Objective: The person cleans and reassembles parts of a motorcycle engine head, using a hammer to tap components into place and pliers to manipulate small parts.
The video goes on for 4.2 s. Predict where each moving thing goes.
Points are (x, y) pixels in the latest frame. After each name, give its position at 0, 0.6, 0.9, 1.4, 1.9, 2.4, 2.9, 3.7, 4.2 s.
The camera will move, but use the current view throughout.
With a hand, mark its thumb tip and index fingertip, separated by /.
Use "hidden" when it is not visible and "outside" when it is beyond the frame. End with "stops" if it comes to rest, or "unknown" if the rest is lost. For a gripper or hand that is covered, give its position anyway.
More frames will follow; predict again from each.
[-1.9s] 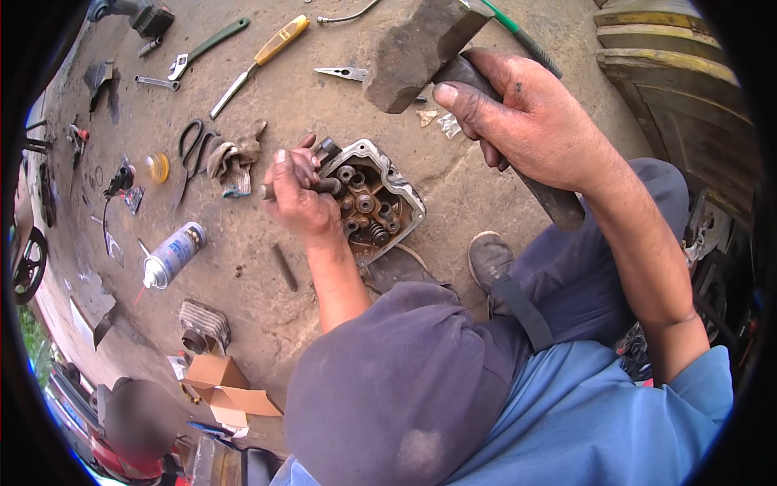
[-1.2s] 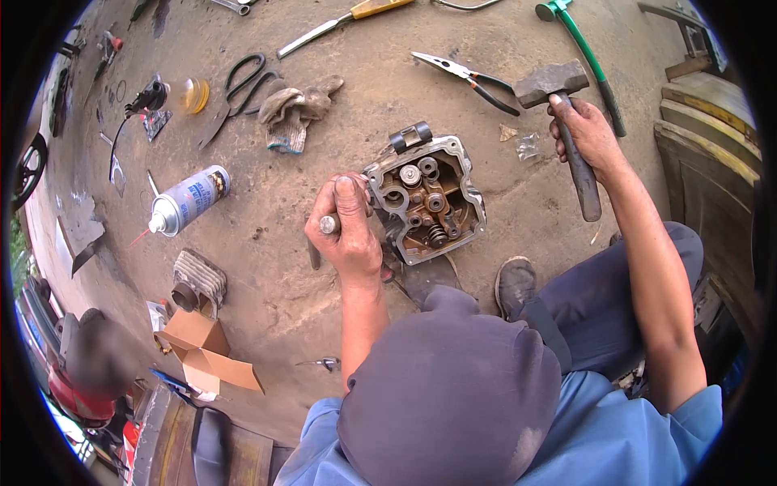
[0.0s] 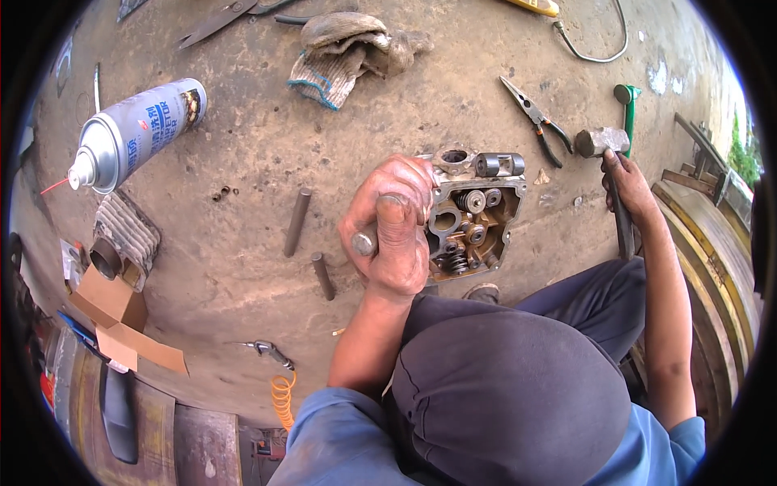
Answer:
short-handled sledgehammer: (609, 163) (602, 162) (598, 160) (590, 155) (585, 155) (586, 154) (601, 157) (737, 209) (659, 265)
steel punch rod: (374, 237) (413, 232) (441, 229) (474, 218) (490, 221) (495, 221) (483, 197) (470, 191) (468, 198)
left hand: (394, 214)/(418, 216) (414, 204)/(430, 226) (457, 194)/(451, 215) (489, 177)/(458, 206) (510, 189)/(472, 211) (523, 186)/(482, 207) (520, 155)/(503, 155) (505, 157)/(499, 162) (478, 143)/(482, 175)
right hand: (606, 148)/(605, 170) (597, 149)/(599, 173) (594, 145)/(596, 169) (591, 144)/(582, 167) (588, 143)/(578, 160) (590, 143)/(581, 166) (596, 151)/(590, 169) (713, 254)/(727, 210) (651, 280)/(648, 246)

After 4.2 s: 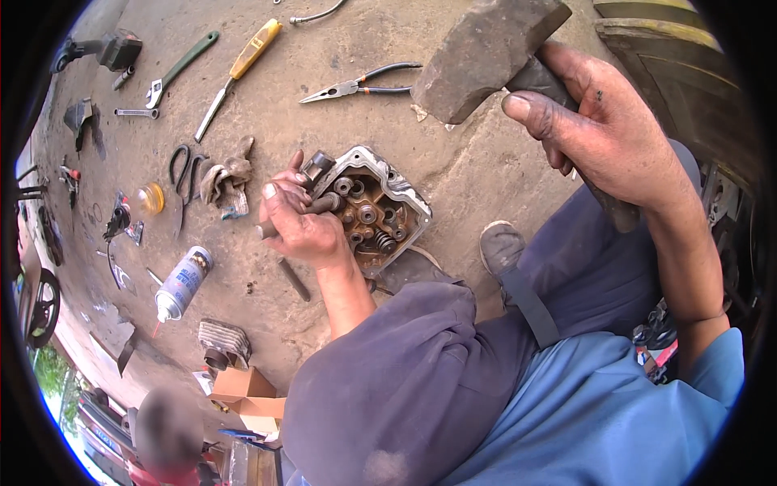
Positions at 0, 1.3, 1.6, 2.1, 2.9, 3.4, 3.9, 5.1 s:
short-handled sledgehammer: (522, 75) (191, 125) (456, 56) (483, 97) (201, 217) (453, 62) (454, 75) (449, 43)
steel punch rod: (300, 215) (312, 195) (286, 217) (302, 211) (281, 222) (268, 229) (267, 225) (285, 228)
left hand: (266, 191)/(301, 194) (316, 166)/(326, 171) (259, 190)/(292, 204) (282, 174)/(311, 179) (331, 166)/(334, 165) (250, 199)/(273, 197) (270, 193)/(284, 206) (298, 210)/(291, 209)
right hand: (500, 112)/(499, 71) (290, 144)/(286, 90) (440, 104)/(447, 52) (471, 131)/(471, 98) (280, 194)/(256, 141) (435, 102)/(446, 58) (439, 89)/(473, 97) (440, 44)/(464, 41)

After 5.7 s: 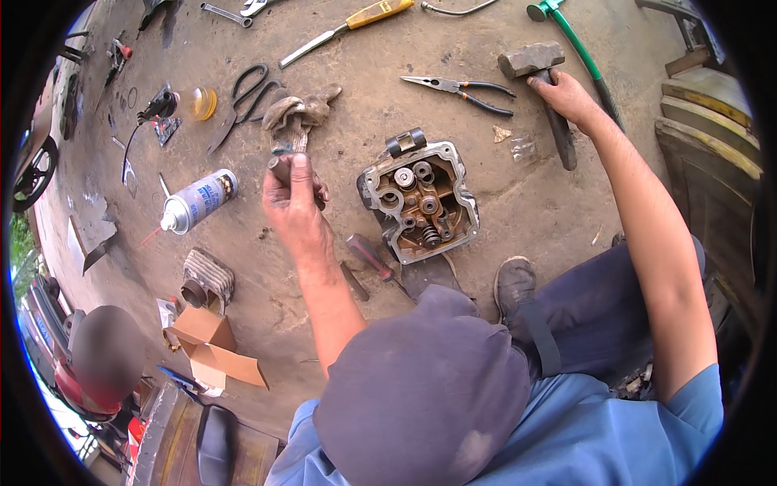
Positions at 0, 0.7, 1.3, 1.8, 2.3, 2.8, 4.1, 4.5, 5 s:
short-handled sledgehammer: (543, 83) (514, 60) (372, 153) (529, 80) (538, 84) stops
steel punch rod: (293, 181) (375, 151) (395, 166) (380, 158) (341, 147) (283, 226) (282, 262) stops
left hand: (302, 159)/(308, 165) (398, 117)/(398, 153) (427, 145)/(408, 122) (377, 114)/(388, 148) (309, 109)/(324, 143) (294, 220)/(282, 216) (343, 157)/(341, 151) (331, 171)/(326, 159) (415, 202)/(408, 189)
right hand: (530, 77)/(545, 82) (508, 99)/(518, 92) (429, 184)/(435, 144) (515, 87)/(532, 104) (527, 78)/(540, 93) (446, 147)/(425, 138) (446, 140)/(435, 140) (443, 158)/(429, 156) (431, 172)/(427, 173)

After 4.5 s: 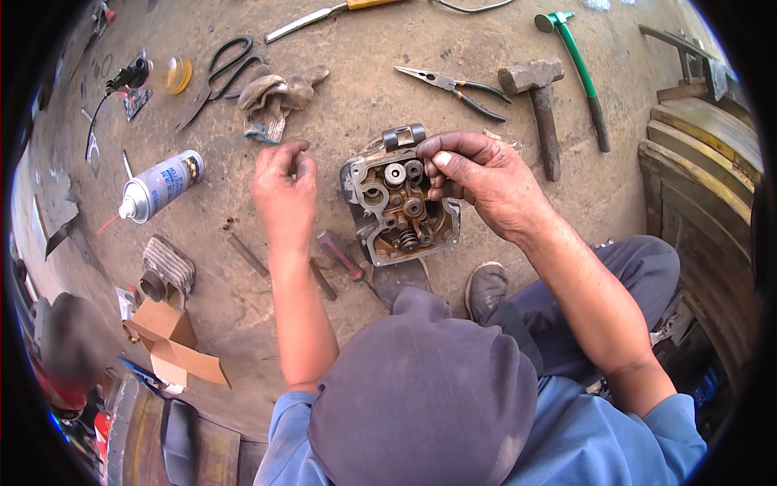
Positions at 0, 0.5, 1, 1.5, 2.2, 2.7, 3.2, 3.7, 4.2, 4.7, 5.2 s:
tiny metal valve keeper: hidden (404, 189) (418, 201) (407, 192) (405, 197) (408, 194) (407, 171) hidden hidden hidden hidden
left hand: (309, 160)/(305, 147) (402, 203)/(397, 189) (416, 218)/(415, 206) (406, 211)/(407, 200) (401, 209)/(398, 200) (413, 208)/(405, 196) (408, 208)/(403, 193) (375, 205)/(369, 193) (358, 207)/(353, 195) (367, 208)/(362, 195) (409, 222)/(391, 176)
right hand: (438, 159)/(423, 155) (425, 173)/(418, 173) (426, 208)/(427, 208) (414, 189)/(415, 190) (411, 200)/(408, 195) (418, 201)/(413, 186) (421, 184)/(419, 168) (422, 173)/(417, 165) (424, 173)/(410, 164) (429, 185)/(410, 171) (427, 229)/(400, 208)

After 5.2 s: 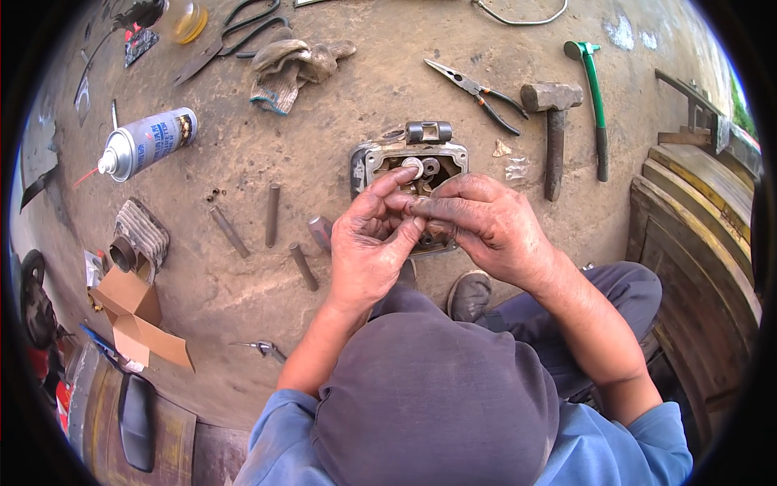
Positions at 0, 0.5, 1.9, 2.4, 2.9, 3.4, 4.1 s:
left hand: (421, 219)/(410, 169) (420, 215)/(396, 162) (341, 192)/(333, 173) (325, 190)/(319, 172) (308, 208)/(302, 192) (289, 237)/(285, 227) (270, 206)/(259, 192)
right hand: (439, 230)/(417, 203) (443, 218)/(437, 200) (435, 196)/(431, 177) (450, 199)/(445, 151) (437, 203)/(421, 173) (436, 207)/(424, 171) (526, 177)/(519, 152)

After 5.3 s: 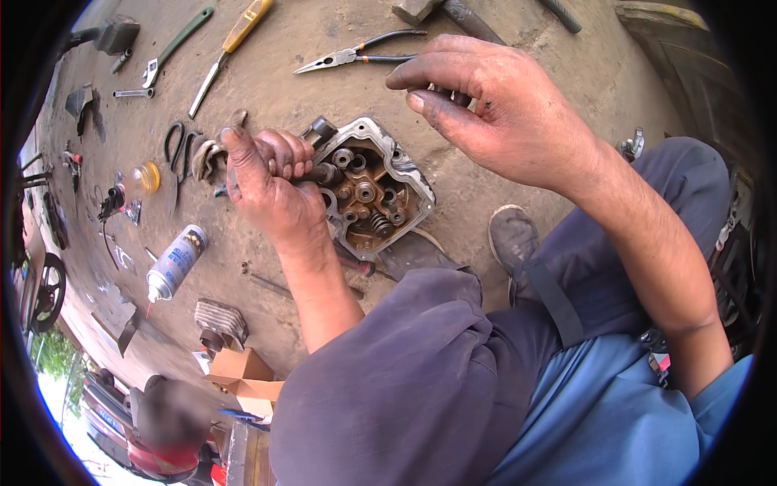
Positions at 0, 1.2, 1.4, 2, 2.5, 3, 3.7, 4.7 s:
short-handled sledgehammer: (449, 12) (449, 12) (449, 12) (449, 12) (449, 12) (449, 12) outside (296, 79)
steel punch rod: (291, 177) (294, 176) (297, 175) (292, 174) hidden hidden (292, 174) (342, 168)
left hand: (221, 137)/(265, 164) (227, 134)/(273, 167) (230, 131)/(275, 166) (256, 131)/(296, 160) (281, 152)/(280, 139) (272, 139)/(295, 137) (290, 128)/(316, 143) (333, 124)/(338, 144)
right hand: (425, 101)/(410, 82) (414, 105)/(412, 97) (414, 105)/(413, 97) (389, 95)/(378, 79) (214, 165)/(226, 147) (177, 168)/(201, 147) (438, 25)/(436, 7) (317, 133)/(300, 68)

